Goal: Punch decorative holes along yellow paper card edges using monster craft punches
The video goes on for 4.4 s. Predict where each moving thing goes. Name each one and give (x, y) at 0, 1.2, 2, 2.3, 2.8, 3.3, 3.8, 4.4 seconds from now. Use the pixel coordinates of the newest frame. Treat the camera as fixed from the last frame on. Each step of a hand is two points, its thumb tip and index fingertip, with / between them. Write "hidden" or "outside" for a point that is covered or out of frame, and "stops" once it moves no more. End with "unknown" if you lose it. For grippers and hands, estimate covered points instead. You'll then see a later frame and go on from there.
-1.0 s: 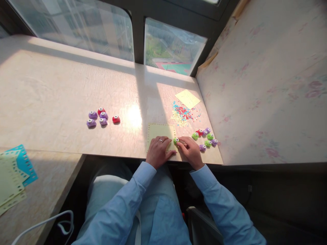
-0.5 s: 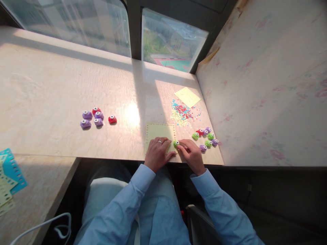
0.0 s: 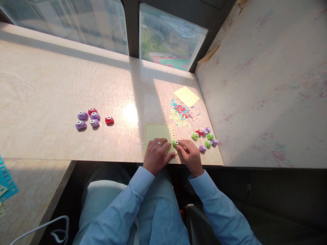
green monster craft punch: (175, 144) (175, 144) (175, 143) (175, 143) (176, 142) (191, 139) (186, 134) (190, 143)
right hand: (179, 145)/(176, 142) (174, 140)/(181, 141) (176, 143)/(178, 141) (173, 142)/(179, 142) (177, 144)/(175, 139) (189, 140)/(189, 139) (188, 135)/(186, 132) (189, 145)/(191, 141)

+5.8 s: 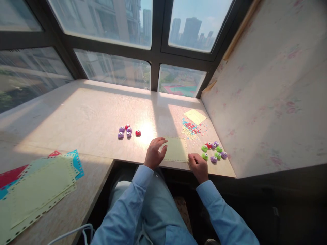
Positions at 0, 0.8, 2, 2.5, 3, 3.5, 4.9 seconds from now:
red monster craft punch: (138, 133) (138, 133) (152, 147) stops
left hand: (165, 145)/(168, 141) (140, 135)/(139, 131) (161, 151)/(159, 152) (161, 151)/(159, 152) (162, 152)/(159, 152) (165, 151)/(164, 154) (172, 163)/(178, 168)
right hand: (190, 155)/(188, 158) (191, 155)/(189, 159) (190, 155)/(189, 160) (190, 155)/(189, 160) (191, 155)/(189, 161) (195, 156)/(190, 158) (180, 168)/(178, 167)

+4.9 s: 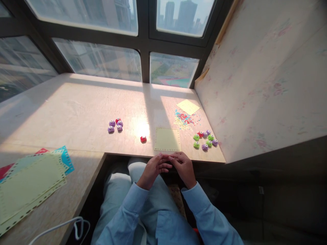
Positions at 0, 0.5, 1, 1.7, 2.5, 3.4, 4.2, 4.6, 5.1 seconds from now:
red monster craft punch: (143, 140) (143, 140) (143, 140) (143, 140) (143, 140) (148, 139) (152, 141) stops
left hand: (162, 153)/(169, 157) (158, 152)/(161, 153) (158, 152)/(158, 153) (165, 153)/(168, 148) (163, 154)/(166, 150) (148, 142)/(148, 136) (152, 143)/(153, 138) (152, 141)/(154, 138) (154, 141)/(155, 138)
right hand: (170, 157)/(169, 157) (186, 139)/(184, 143) (191, 127)/(189, 130) unknown

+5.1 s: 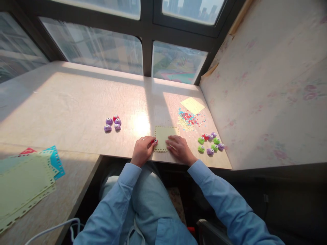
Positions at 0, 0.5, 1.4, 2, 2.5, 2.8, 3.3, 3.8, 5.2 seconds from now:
left hand: (156, 143)/(156, 140) (154, 146)/(154, 143) (155, 146)/(155, 141) (154, 146)/(155, 142) (154, 144)/(156, 141) (154, 145)/(155, 141) (148, 137)/(146, 137) (159, 135)/(147, 142) (158, 141)/(152, 141)
right hand: (168, 146)/(166, 142) (169, 146)/(166, 142) (169, 147)/(166, 142) (169, 147)/(166, 142) (169, 147)/(165, 142) (169, 146)/(166, 141) (175, 142)/(172, 138) (178, 139)/(175, 137) (177, 139)/(174, 141)

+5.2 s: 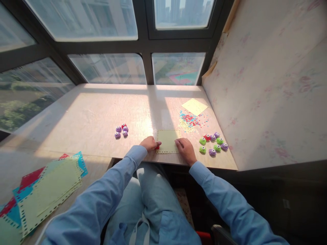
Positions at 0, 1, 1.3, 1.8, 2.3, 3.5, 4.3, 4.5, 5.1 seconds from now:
red monster craft punch: (157, 146) (153, 146) (153, 146) (148, 136) (174, 148) (186, 145) (186, 143) stops
left hand: (160, 144)/(154, 144) (158, 141)/(152, 143) (155, 145)/(152, 141) (153, 138)/(150, 138) (178, 152)/(176, 149) (179, 151)/(176, 145) stops
right hand: (176, 141)/(175, 143) (176, 141)/(175, 143) (177, 141)/(176, 143) (179, 143)/(177, 143) (177, 150)/(178, 147) (187, 146)/(183, 143) (187, 144)/(184, 141) (186, 143)/(182, 139) (185, 143)/(182, 138)

